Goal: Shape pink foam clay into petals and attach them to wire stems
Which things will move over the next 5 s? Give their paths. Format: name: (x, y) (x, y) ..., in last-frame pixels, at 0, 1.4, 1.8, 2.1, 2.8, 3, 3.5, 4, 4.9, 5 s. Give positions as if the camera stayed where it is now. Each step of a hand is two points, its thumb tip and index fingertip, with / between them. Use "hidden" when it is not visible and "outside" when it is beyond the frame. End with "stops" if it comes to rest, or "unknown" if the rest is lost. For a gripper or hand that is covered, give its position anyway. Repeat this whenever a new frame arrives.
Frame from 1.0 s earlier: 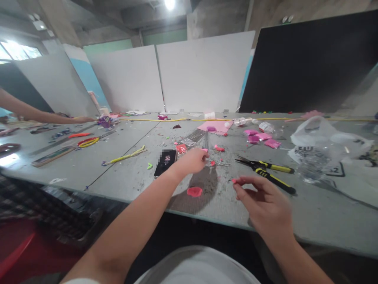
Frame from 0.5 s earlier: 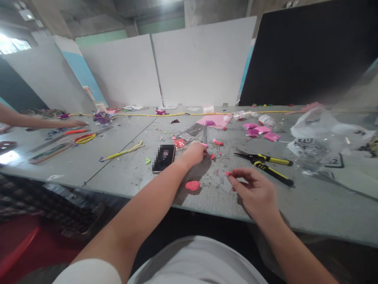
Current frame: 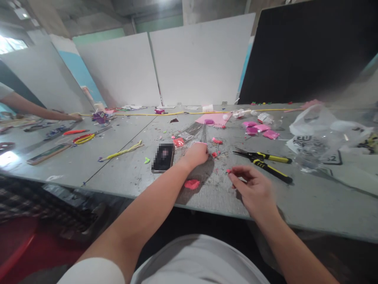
small pink clay petal: (229, 172) (222, 179) (226, 183) (225, 183) (224, 188) (221, 187) (215, 183) hidden hidden hidden
wire frame with pink clay flowers: (211, 155) (210, 181) (213, 185) (212, 186) (214, 192) (213, 192) (207, 185) (206, 188) (207, 198) (208, 198)
left hand: (206, 154)/(207, 156) (213, 175)/(204, 176) (211, 178)/(203, 180) (217, 184)/(204, 184) (209, 185)/(203, 184) (211, 186)/(207, 180) (218, 183)/(215, 183) (215, 181)/(213, 188) (204, 181)/(215, 182) (204, 183)/(218, 182)
right hand: (228, 173)/(231, 171) (225, 183)/(233, 172) (226, 184)/(238, 173) (223, 186)/(235, 173) (219, 194)/(222, 186) (217, 190)/(218, 184) (212, 189)/(213, 182) (214, 189)/(209, 186) (213, 189)/(211, 193) (213, 188)/(212, 195)

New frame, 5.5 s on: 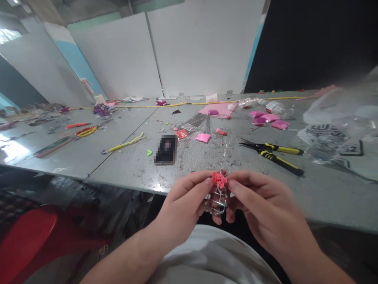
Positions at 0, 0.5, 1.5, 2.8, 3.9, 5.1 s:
wire frame with pink clay flowers: (217, 195) (219, 195) (194, 154) hidden (202, 153) (198, 140)
lump of pink foam clay: hidden hidden (196, 177) (198, 150) hidden hidden
left hand: (220, 177)/(230, 175) (232, 191)/(237, 181) (202, 155)/(201, 151) (208, 153)/(208, 148) (195, 148)/(196, 145) (197, 136)/(194, 140)
right hand: (225, 178)/(222, 185) (227, 180)/(226, 182) (225, 155)/(227, 160) (207, 151)/(208, 153) (211, 139)/(214, 142) (206, 141)/(209, 140)

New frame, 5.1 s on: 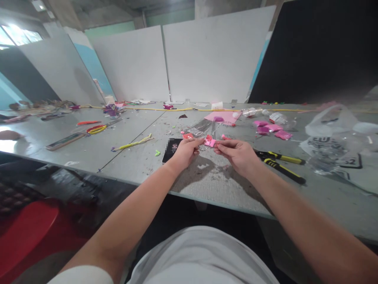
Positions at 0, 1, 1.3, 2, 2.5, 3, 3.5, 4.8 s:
wire frame with pink clay flowers: (206, 144) (208, 147) (208, 147) (209, 148) (210, 148) (212, 148) (211, 153) (211, 164)
left hand: (206, 139)/(202, 143) (209, 143)/(207, 144) (211, 143)/(207, 146) (210, 143)/(206, 146) (210, 143)/(206, 146) (212, 144)/(208, 147) (211, 151)/(209, 152) (212, 149)/(210, 141)
right hand: (215, 145)/(216, 144) (214, 143)/(214, 146) (212, 146)/(213, 148) (211, 147)/(213, 148) (213, 148)/(215, 149) (215, 147)/(217, 148) (231, 134)/(232, 140) (210, 152)/(205, 147)

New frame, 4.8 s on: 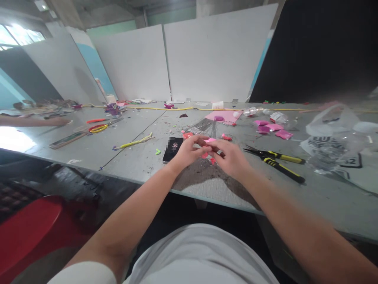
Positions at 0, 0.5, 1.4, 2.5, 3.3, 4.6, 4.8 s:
lump of pink foam clay: (205, 155) (207, 148) (198, 149) hidden hidden (195, 147) (195, 147)
left hand: (211, 148)/(209, 140) (214, 152)/(213, 151) (204, 150)/(202, 146) (212, 151)/(211, 153) (213, 153)/(210, 156) (190, 150)/(186, 155) (185, 142)/(177, 135)
right hand: (209, 151)/(204, 146) (214, 149)/(212, 152) (223, 140)/(223, 137) (213, 151)/(207, 151) (214, 154)/(210, 156) (220, 149)/(221, 151) (221, 149)/(222, 152)

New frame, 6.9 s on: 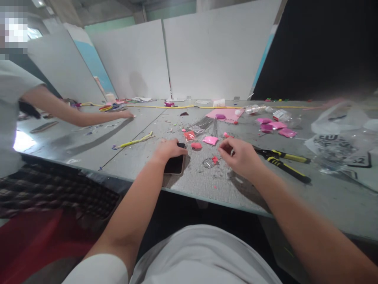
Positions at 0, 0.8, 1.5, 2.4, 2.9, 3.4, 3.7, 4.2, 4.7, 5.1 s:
lump of pink foam clay: (197, 146) (197, 146) (197, 146) (218, 140) (215, 140) (213, 145) (205, 145) (196, 147) (189, 149) (195, 152)
left hand: (188, 152)/(179, 146) (187, 149)/(178, 145) (187, 141)/(182, 136) (219, 140)/(218, 140) (217, 138)/(218, 139) (222, 146)/(218, 147) (207, 148)/(211, 146) (202, 148)/(202, 144) (188, 144)/(183, 139) (200, 150)/(193, 143)
right hand: (220, 150)/(221, 153) (221, 149)/(218, 150) (218, 147)/(223, 150) (228, 141)/(225, 140) (226, 143)/(218, 140) (219, 148)/(216, 148) (213, 169)/(215, 169) (214, 174)/(215, 179) (217, 155)/(213, 155) (217, 158)/(217, 157)

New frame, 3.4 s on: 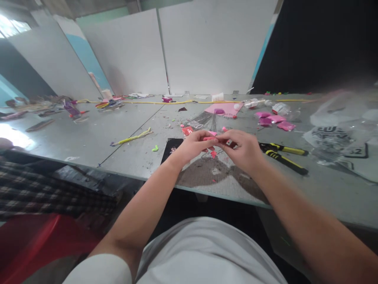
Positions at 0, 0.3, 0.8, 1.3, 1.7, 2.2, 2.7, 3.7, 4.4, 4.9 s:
lump of pink foam clay: (211, 140) (203, 140) (195, 142) (188, 144) (194, 147) (195, 152) stops
black smartphone: (171, 150) (171, 150) (171, 150) (171, 150) (171, 150) (174, 155) (177, 151) (180, 152) stops
left hand: (221, 140)/(217, 141) (206, 143)/(210, 141) (201, 143)/(201, 138) (187, 140)/(182, 134) (198, 145)/(191, 138) (186, 145)/(181, 139) (191, 134)/(189, 132) (190, 129)/(188, 132) stops
right hand: (217, 142)/(214, 142) (212, 163)/(214, 163) (213, 168)/(214, 173) (216, 149)/(211, 149) (216, 152)/(215, 151) (218, 147)/(212, 146) (218, 162)/(219, 167) (220, 157)/(229, 161) (218, 160)/(228, 163) (218, 163)/(227, 164)

